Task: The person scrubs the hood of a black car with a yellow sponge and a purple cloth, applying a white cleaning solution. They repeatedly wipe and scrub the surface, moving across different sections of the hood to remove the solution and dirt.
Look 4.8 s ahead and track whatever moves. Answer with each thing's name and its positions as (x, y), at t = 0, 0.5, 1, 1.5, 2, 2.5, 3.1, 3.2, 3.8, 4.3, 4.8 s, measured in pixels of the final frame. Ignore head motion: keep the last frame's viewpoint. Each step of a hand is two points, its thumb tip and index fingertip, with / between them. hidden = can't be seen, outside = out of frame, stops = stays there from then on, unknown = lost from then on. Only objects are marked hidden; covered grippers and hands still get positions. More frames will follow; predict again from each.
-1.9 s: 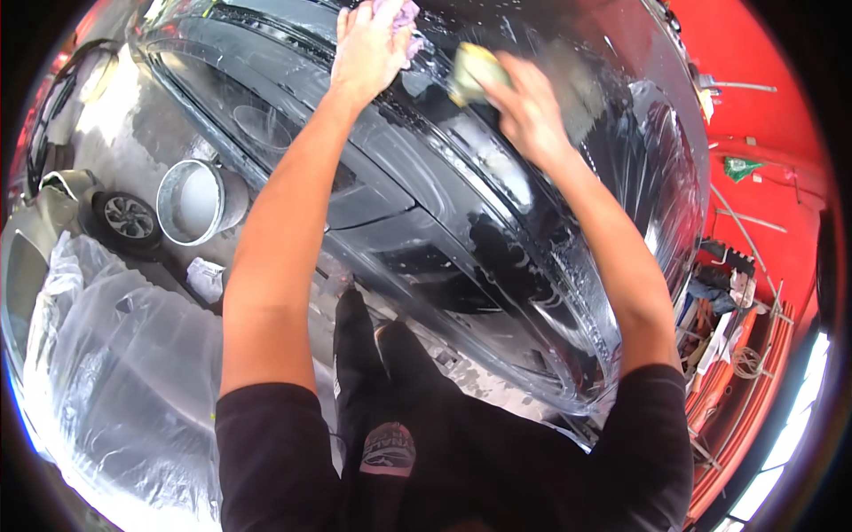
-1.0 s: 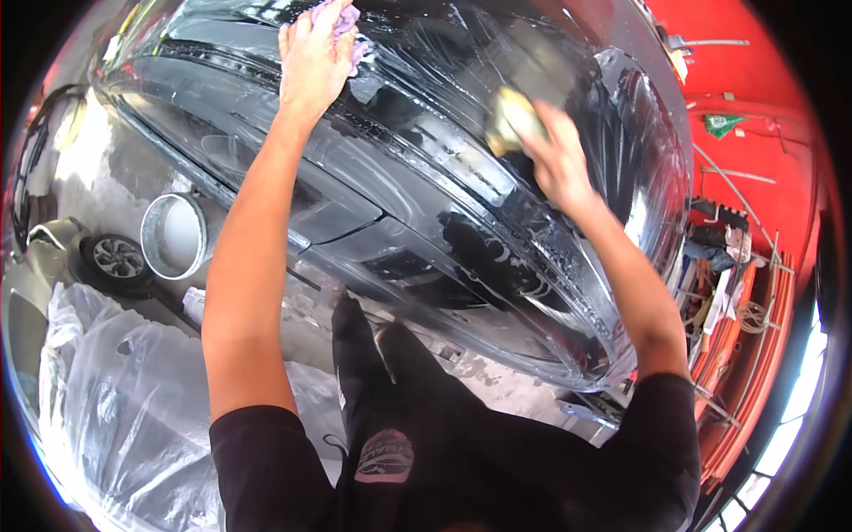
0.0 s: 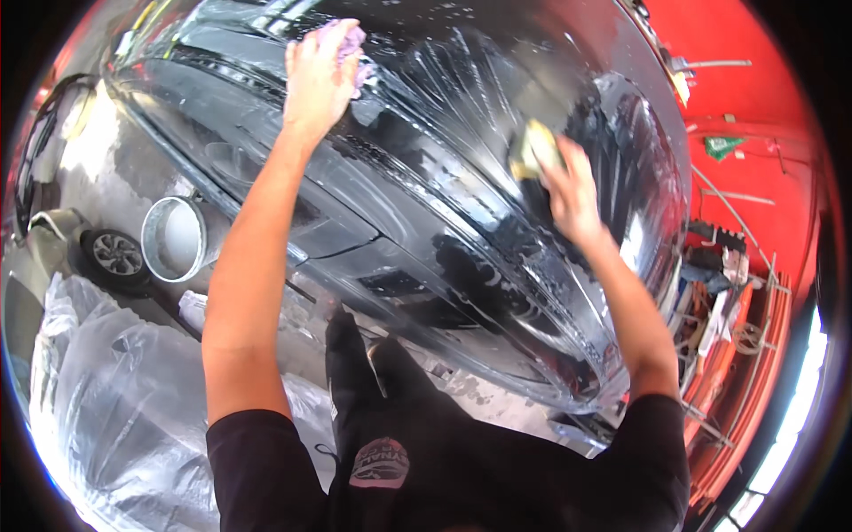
purple cloth: (351, 51) (351, 47) (350, 51) (347, 53) (343, 53) (345, 56) (346, 52) (358, 52) (343, 54) (344, 54) (332, 45)
yellow sandpaper sheet: (532, 150) (525, 170) (530, 181) (552, 179) (559, 185) (568, 181) (580, 93) (591, 66) (537, 67) (531, 57) (388, 74)
pale green sanding sponge block: (539, 149) (533, 168) (538, 178) (560, 179) (567, 185) (576, 181) (564, 127) (561, 118) (544, 68) (539, 57) (395, 72)
left hand: (357, 52)/(351, 22) (361, 53)/(356, 22) (358, 53)/(354, 22) (354, 56)/(352, 24) (349, 57)/(346, 25) (348, 55)/(344, 25) (346, 55)/(343, 24) (358, 53)/(356, 23) (344, 57)/(340, 28) (346, 57)/(343, 27) (331, 51)/(331, 20)
right hand: (550, 176)/(535, 154) (547, 197)/(529, 171) (549, 203)/(534, 180) (567, 205)/(556, 182) (574, 208)/(565, 188) (581, 204)/(574, 181) (591, 120)/(587, 92) (596, 85)/(599, 63) (548, 99)/(543, 73) (539, 88)/(535, 63) (423, 106)/(394, 82)

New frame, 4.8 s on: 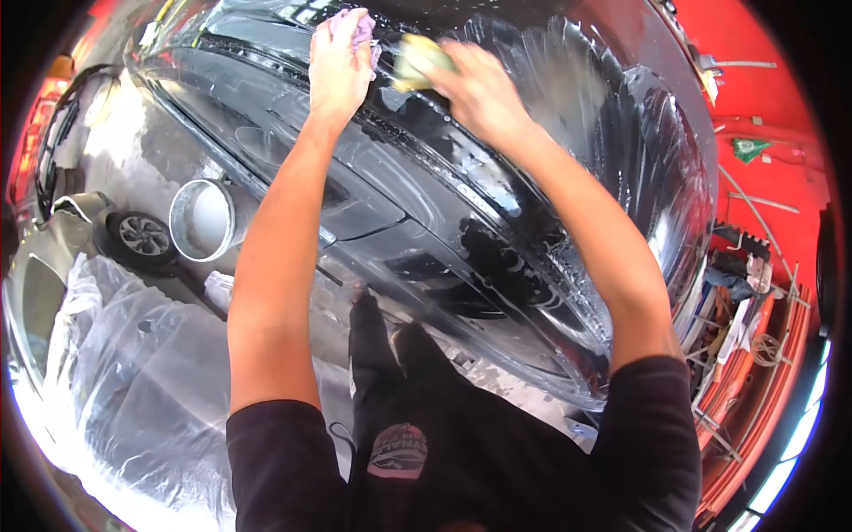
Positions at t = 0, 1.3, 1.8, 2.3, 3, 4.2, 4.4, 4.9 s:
purple cloth: (362, 35) (361, 35) (361, 42) (363, 38) (601, 162) stops
yellow sandpaper sheet: (418, 63) (575, 198) (571, 175) (571, 150) (588, 235) (550, 258) (545, 229) (535, 169)
pale green sanding sponge block: (425, 61) (583, 197) (580, 173) (578, 151) hidden (576, 252) (577, 259) (494, 190)
left hand: (361, 39)/(360, 10) (368, 38)/(366, 11) (366, 40)/(366, 12) (366, 43)/(368, 14) (592, 231)/(605, 200) (536, 273)/(545, 243) (527, 226)/(545, 199) (476, 165)/(506, 157)
right hand: (454, 95)/(424, 71) (588, 231)/(574, 201) (589, 197)/(575, 176) (570, 183)/(582, 152) (616, 237)/(590, 206) (568, 271)/(570, 234) (556, 275)/(585, 245) (453, 220)/(525, 200)

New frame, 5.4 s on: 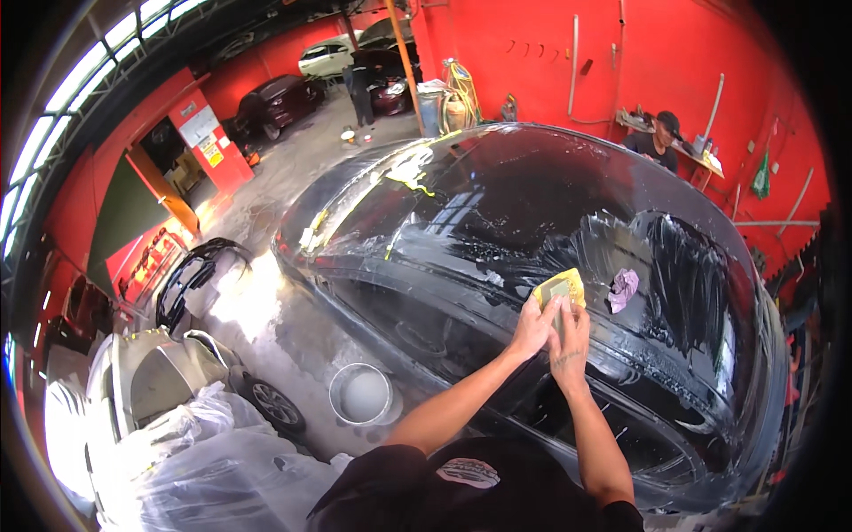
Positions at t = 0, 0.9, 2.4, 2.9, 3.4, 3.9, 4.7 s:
yellow sandpaper sheet: (560, 289) (601, 306) (508, 302) (487, 306) (469, 329) (416, 408) (396, 421)
pale green sanding sponge block: (558, 297) (594, 326) (521, 312) hidden hidden hidden hidden
left hand: (558, 298)/(561, 291) (587, 332)/(587, 317) (513, 312)/(515, 299) (499, 309)/(505, 303) (473, 313)/(483, 313) (410, 411)/(408, 414) (407, 423)/(394, 417)
right hand: (552, 331)/(566, 304) (606, 333)/(611, 320) (528, 323)/(535, 296) (512, 331)/(507, 307) (508, 375)/(488, 347) (366, 511)/(327, 492) (504, 438)/(483, 414)

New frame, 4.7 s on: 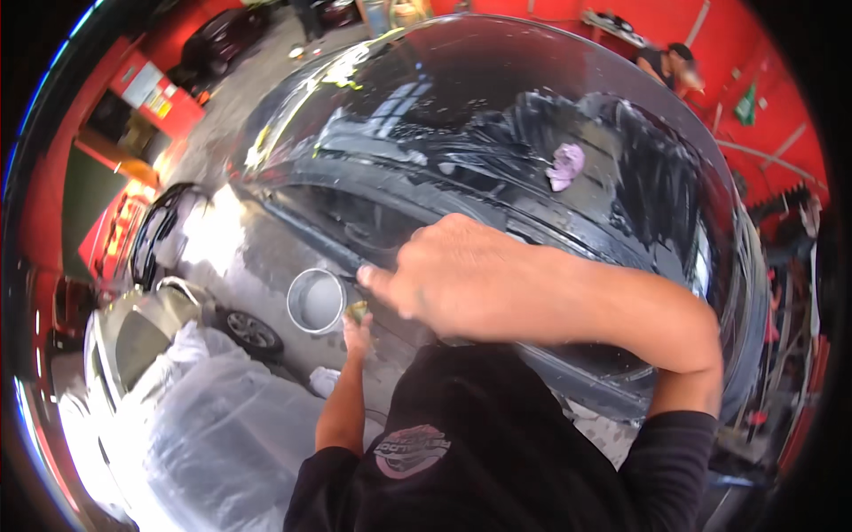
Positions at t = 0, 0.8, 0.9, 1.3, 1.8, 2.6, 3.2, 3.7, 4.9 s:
purple cloth: (566, 165) (591, 154) (591, 157) (591, 157) (586, 154) (610, 178) (604, 167) (604, 167) (612, 186)
yellow sandpaper sheet: (357, 311) (514, 151) (514, 155) (519, 146) (505, 151) (559, 102) (564, 99) (572, 107) (469, 151)
left hand: (366, 312)/(355, 307) (503, 162)/(515, 141) (504, 162)/(515, 141) (507, 153)/(519, 134) (494, 158)/(506, 139) (551, 106)/(558, 94) (556, 101)/(564, 91) (565, 108)/(574, 97) (453, 154)/(475, 145)
right hand: (401, 313)/(378, 284) (574, 179)/(591, 158) (574, 180)/(593, 159) (567, 171)/(585, 162) (562, 161)/(576, 151) (603, 193)/(620, 183) (595, 189)/(612, 175) (593, 188)/(610, 176) (605, 197)/(622, 189)

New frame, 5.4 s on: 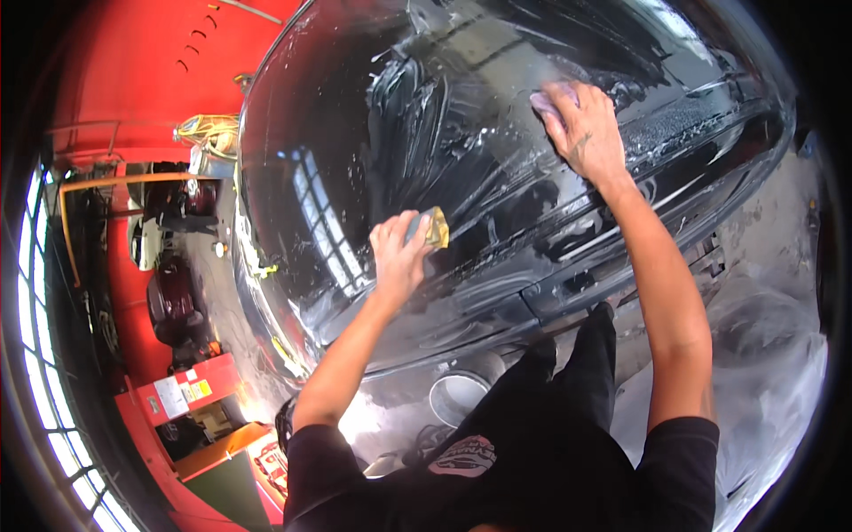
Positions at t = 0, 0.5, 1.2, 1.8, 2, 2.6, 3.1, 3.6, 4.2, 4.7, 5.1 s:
purple cloth: (554, 102) (550, 105) (543, 105) (530, 114) (597, 85) (614, 78) (620, 80) (616, 78) stops
yellow sandpaper sheet: (434, 229) (425, 212) (405, 76) (408, 43) (434, 162) (426, 192) (422, 128) (425, 77) (439, 132) (450, 112) (442, 28)
left hand: (428, 238)/(430, 205) (420, 236)/(415, 201) (402, 101)/(393, 73) (406, 54)/(393, 36) (432, 184)/(420, 152) (425, 214)/(414, 181) (418, 149)/(408, 117) (420, 95)/(412, 68) (432, 150)/(424, 115) (442, 133)/(438, 97) (438, 42)/(429, 19)
right hand: (550, 112)/(550, 82) (548, 120)/(545, 88) (541, 127)/(535, 90) (538, 140)/(519, 100) (605, 105)/(592, 68) (620, 94)/(612, 59) (623, 96)/(616, 60) (617, 96)/(612, 60) (618, 101)/(613, 64) (618, 102)/(613, 63) (614, 95)/(608, 58)

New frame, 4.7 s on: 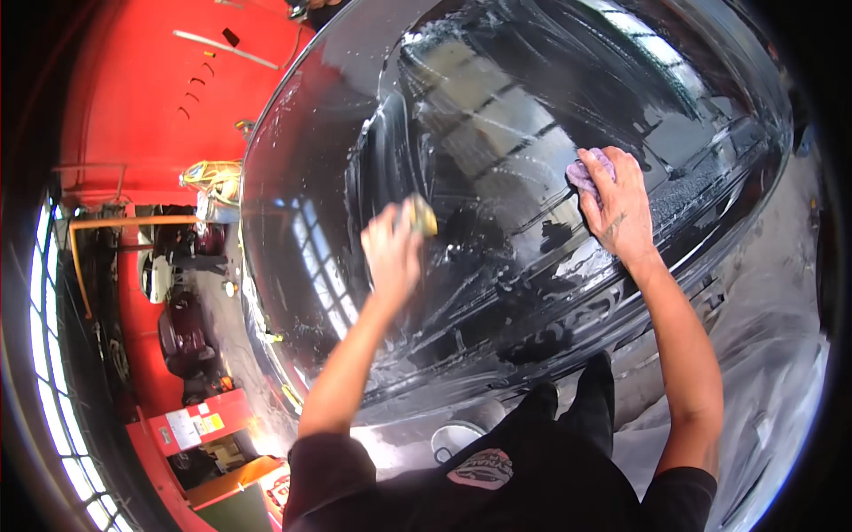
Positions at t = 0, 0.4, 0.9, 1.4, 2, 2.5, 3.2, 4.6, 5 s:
purple cloth: (588, 172) (582, 170) (580, 171) (580, 172) (586, 174) (584, 169) (589, 164) (591, 164) (575, 161)
yellow sandpaper sheet: (421, 215) (409, 116) (384, 101) (340, 117) (353, 148) (378, 136) (404, 320) (460, 228) (482, 181)
left hand: (415, 236)/(408, 203) (406, 133)/(395, 107) (381, 115)/(370, 96) (339, 128)/(327, 112) (351, 164)/(339, 143) (375, 154)/(365, 129) (401, 336)/(394, 308) (452, 245)/(454, 216) (474, 193)/(477, 163)
right hand: (590, 194)/(586, 152) (586, 188)/(580, 148) (583, 191)/(576, 151) (584, 191)/(575, 151) (590, 192)/(581, 151) (589, 187)/(580, 146) (591, 178)/(588, 140) (587, 175)/(590, 139) (572, 176)/(573, 139)

